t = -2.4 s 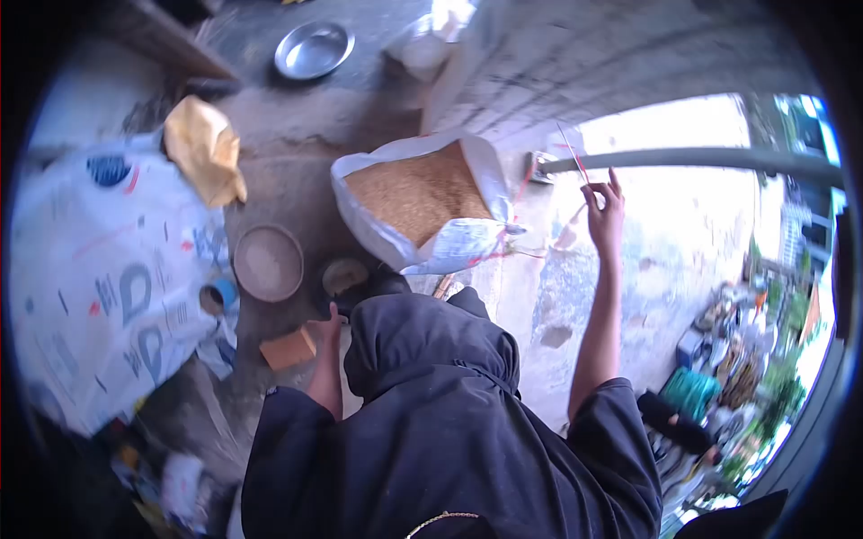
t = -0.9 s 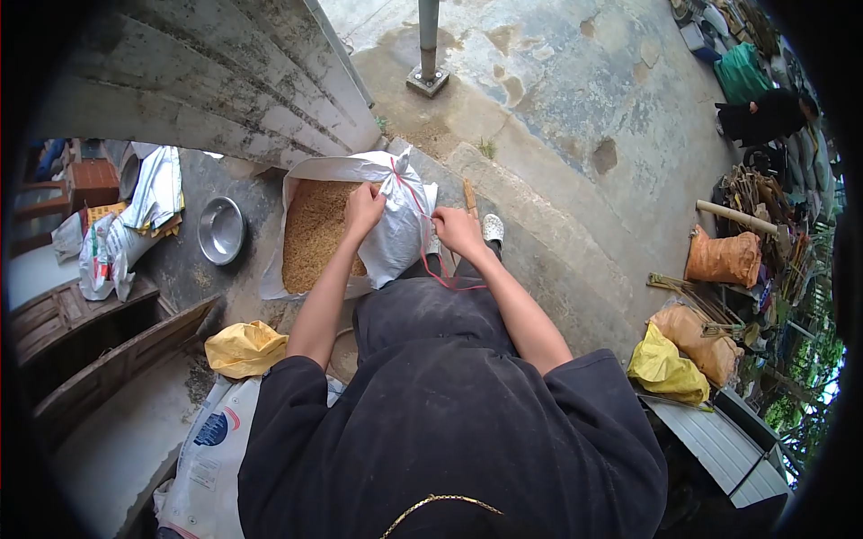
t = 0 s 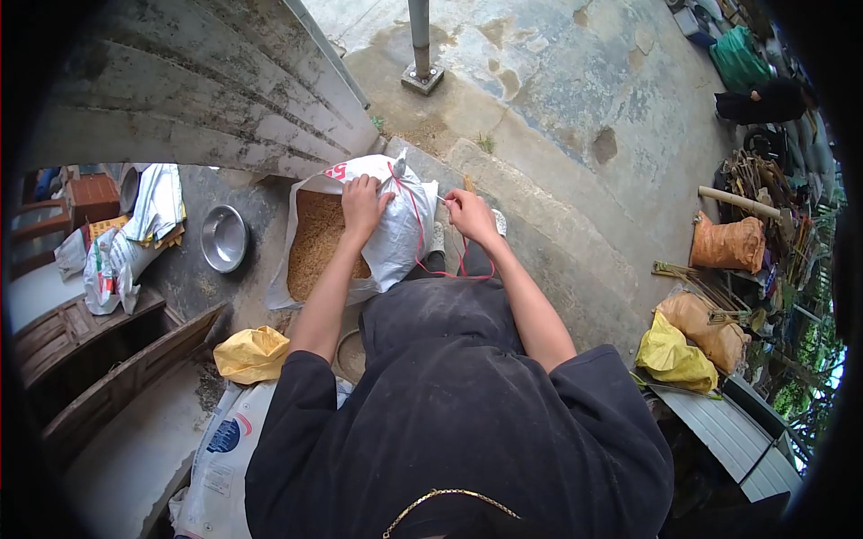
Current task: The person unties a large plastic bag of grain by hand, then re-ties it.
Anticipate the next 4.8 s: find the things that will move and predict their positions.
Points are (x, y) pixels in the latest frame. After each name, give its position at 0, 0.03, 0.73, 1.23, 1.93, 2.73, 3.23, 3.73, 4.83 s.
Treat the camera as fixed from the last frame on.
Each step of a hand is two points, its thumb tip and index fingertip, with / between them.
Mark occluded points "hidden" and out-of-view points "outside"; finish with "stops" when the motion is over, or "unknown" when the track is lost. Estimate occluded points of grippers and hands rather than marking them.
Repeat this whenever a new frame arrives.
red plastic string: (423, 251) (423, 251) (439, 258) (437, 244) (451, 190) (436, 181) (420, 164) (427, 185) (417, 193)
long metal sack needle: (442, 199) (442, 199) (437, 189) (432, 182) (390, 173) hidden hidden (388, 205) hidden
left hand: (391, 195)/(379, 185) (391, 195)/(380, 188) (388, 197)/(382, 195) (390, 199)/(381, 195) (396, 206)/(392, 204) (385, 212)/(372, 208) (400, 200)/(385, 210) (391, 201)/(383, 203) (397, 205)/(395, 195)
right hand: (449, 201)/(448, 202) (449, 200)/(449, 200) (440, 210)/(438, 209) (452, 187)/(448, 186) (388, 156)/(394, 158) (370, 175)/(369, 176) (351, 159)/(364, 162) (343, 172)/(354, 173) (358, 183)/(367, 171)

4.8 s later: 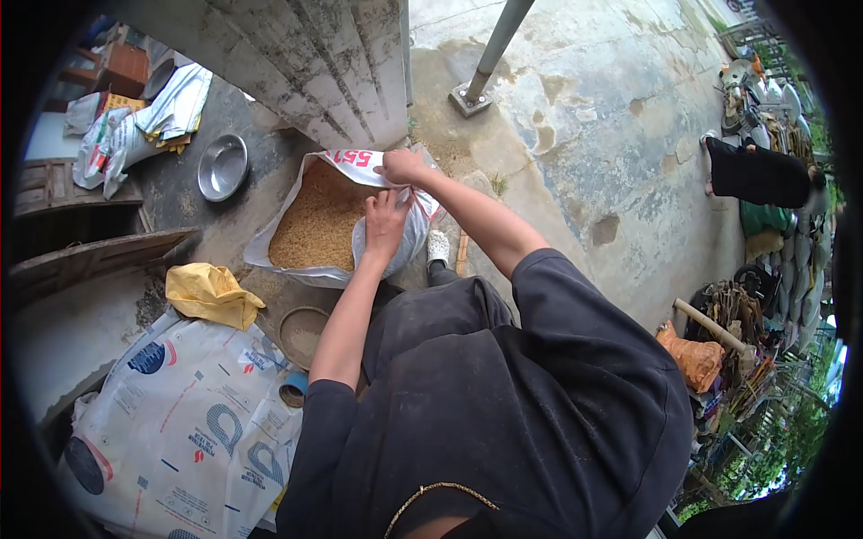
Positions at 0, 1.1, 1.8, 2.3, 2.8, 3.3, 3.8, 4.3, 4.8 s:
red plastic string: (425, 208) (426, 197) (440, 205) (442, 195) (450, 196) (440, 193) (442, 193) (422, 218) (368, 337)
long metal sack needle: hidden hidden hidden (428, 208) hidden hidden hidden (451, 226) (256, 425)
left hand: (404, 211)/(406, 201) (416, 225)/(424, 217) (406, 209)/(413, 195) (426, 226)/(435, 213) (425, 234)/(432, 220) (423, 222)/(426, 208) (411, 217)/(419, 203) (458, 241)/(459, 232) (298, 428)/(314, 394)
right hand: (376, 175)/(388, 167) (413, 158)/(413, 165) (439, 151)/(435, 153) (410, 160)/(405, 153) (419, 163)/(416, 163) (413, 148)/(411, 141) (435, 147)/(433, 142) (417, 163)/(414, 159) (426, 220)/(422, 214)

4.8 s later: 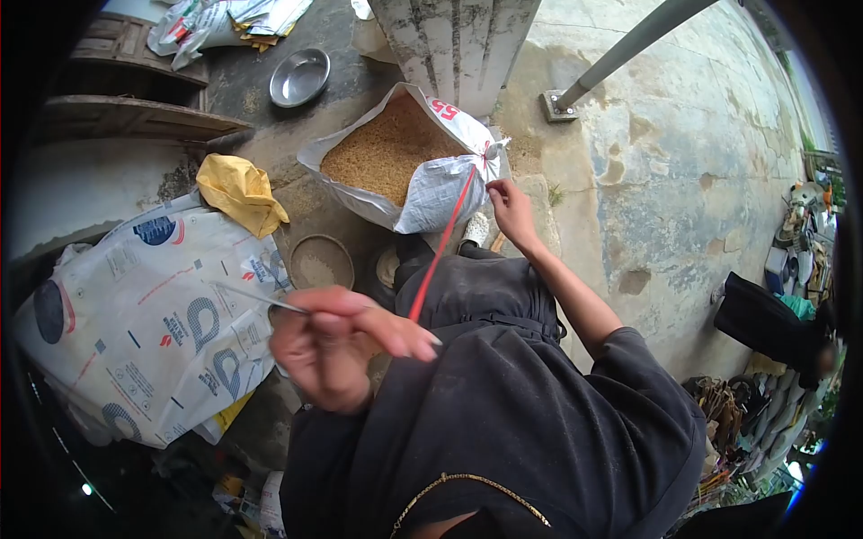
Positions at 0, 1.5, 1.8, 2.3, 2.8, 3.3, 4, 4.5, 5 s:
white woven sack of grain: (402, 159) (402, 159) (408, 160) (410, 174) (411, 178) (408, 177) (404, 163) stops
red plastic string: (442, 245) (473, 234) (481, 241) (495, 220) (511, 211) (487, 182) (470, 196) stops
long metal sack needle: (263, 298) (484, 187) (494, 179) hidden hidden hidden (445, 167) (453, 169) (441, 171)
left hand: (312, 320)/(350, 288) (494, 191)/(492, 186) (469, 129)/(464, 149) (448, 155)/(447, 164) (446, 159)/(445, 169) (445, 157)/(440, 165) (450, 188)/(443, 179) (460, 195)/(451, 191) (442, 176)/(433, 173)
right hand: (491, 191)/(488, 185) (500, 214)/(494, 195) (500, 191)/(497, 185) (510, 159)/(507, 157) (481, 135)/(479, 138) (454, 147)/(454, 142) (453, 124)/(459, 136) (455, 116)/(458, 122) (444, 138)/(448, 142)

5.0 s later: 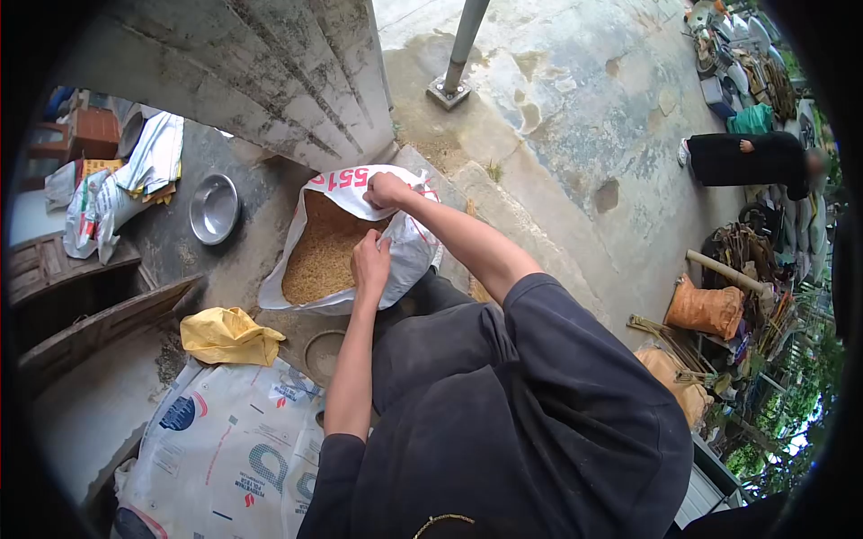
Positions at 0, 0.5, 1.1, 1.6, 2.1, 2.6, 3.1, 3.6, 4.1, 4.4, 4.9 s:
red plastic string: (425, 229) (422, 193) (423, 184) (428, 216) (474, 206) (415, 162) (415, 164) (402, 168) (391, 189) (394, 212) (388, 209)
long metal sack needle: (384, 229) hidden hidden hidden hidden hidden hidden hidden (453, 258) (443, 242) (411, 238)
left hand: (388, 238)/(379, 239) (398, 238)/(387, 234) (400, 245)/(402, 234) (416, 259)/(415, 255) (415, 271)/(414, 268) (420, 292)/(424, 287) (368, 208)/(368, 196) (367, 183)/(366, 185) (398, 225)/(392, 213) (409, 256)/(401, 252) (406, 246)/(394, 242)
right hand: (368, 198)/(373, 199) (369, 198)/(375, 194) (368, 198)/(372, 188) (422, 215)/(415, 198) (462, 204)/(487, 189) (430, 267)/(423, 260) (404, 237)/(398, 240) (413, 241)/(413, 247) (470, 273)/(469, 277) (470, 248)/(461, 248) (422, 214)/(422, 224)

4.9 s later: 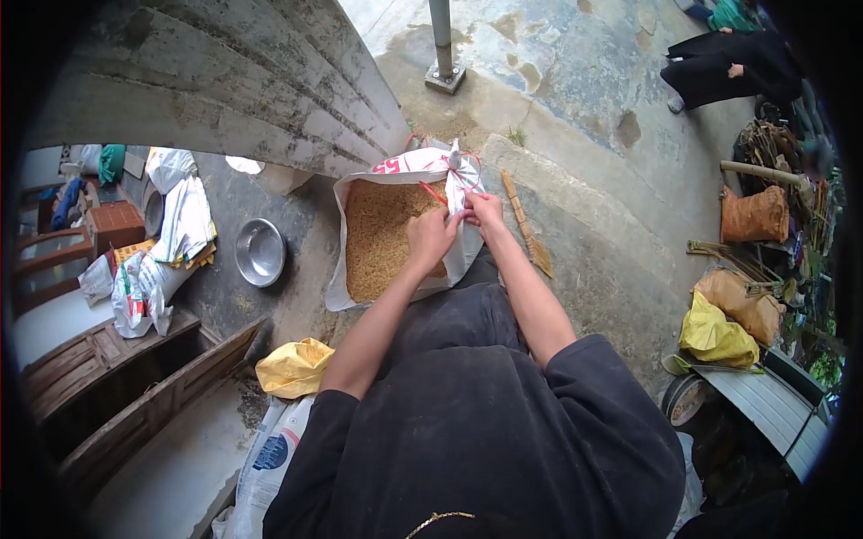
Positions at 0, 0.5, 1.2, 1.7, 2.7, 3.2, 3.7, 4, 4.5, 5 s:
white woven sack of grain: (402, 226) (418, 217) (440, 206) (421, 212) (393, 207) (397, 212) (399, 209) (406, 199) (406, 195) (432, 170)
red plastic string: (431, 193) (422, 140) (448, 178) (442, 197) (496, 187) (487, 178) (482, 171) (488, 155) (494, 153) (524, 154)
long metal sack needle: (461, 213) (473, 196) (491, 170) (482, 193) (583, 149) (516, 96) (492, 99) (506, 88) (498, 99) (497, 97)
left hand: (460, 218)/(447, 218) (471, 159)/(474, 158) (421, 182)/(426, 175) (468, 223)/(459, 226) (407, 208)/(402, 215) (474, 209)/(469, 201) (472, 201)/(465, 201) (478, 177)/(469, 175) (498, 190)/(485, 186) (522, 131)/(518, 128)
right hand: (465, 188)/(468, 198) (462, 210)/(467, 201) (484, 179)/(474, 189) (494, 174)/(485, 182) (579, 153)/(566, 158) (515, 102)/(501, 114) (494, 98)/(480, 112) (507, 86)/(492, 99) (501, 83)/(490, 99) (556, 163)/(555, 181)

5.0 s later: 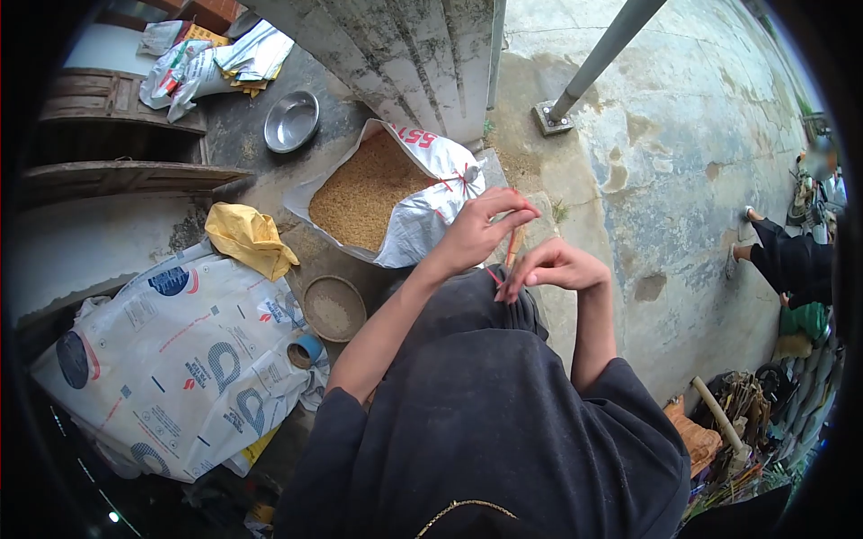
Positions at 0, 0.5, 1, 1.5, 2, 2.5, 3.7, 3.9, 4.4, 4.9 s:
red plastic string: (512, 240) (515, 110) (464, 142) (445, 261) (452, 258) (464, 256) (451, 226) (447, 222) (449, 216) (467, 210)
long metal sack needle: (540, 177) (537, 175) (499, 166) (512, 196) (508, 219) (540, 226) hidden hidden hidden hidden
left hand: (530, 221)/(532, 216) (487, 81)/(483, 87) (409, 162)/(410, 165) (406, 180)/(413, 180) (426, 212)/(421, 209) (418, 195)/(411, 193) (397, 179)/(401, 174) (396, 180)/(401, 176) (396, 176)/(402, 175) (401, 169)/(403, 168)
right hand: (528, 271)/(516, 283) (533, 195)/(512, 192) (494, 162)/(497, 162) (504, 218)/(507, 217) (507, 230)/(507, 224) (534, 253)/(532, 244) (437, 158)/(434, 158) (437, 165)/(437, 169) (425, 164)/(426, 167) (419, 165)/(427, 161)

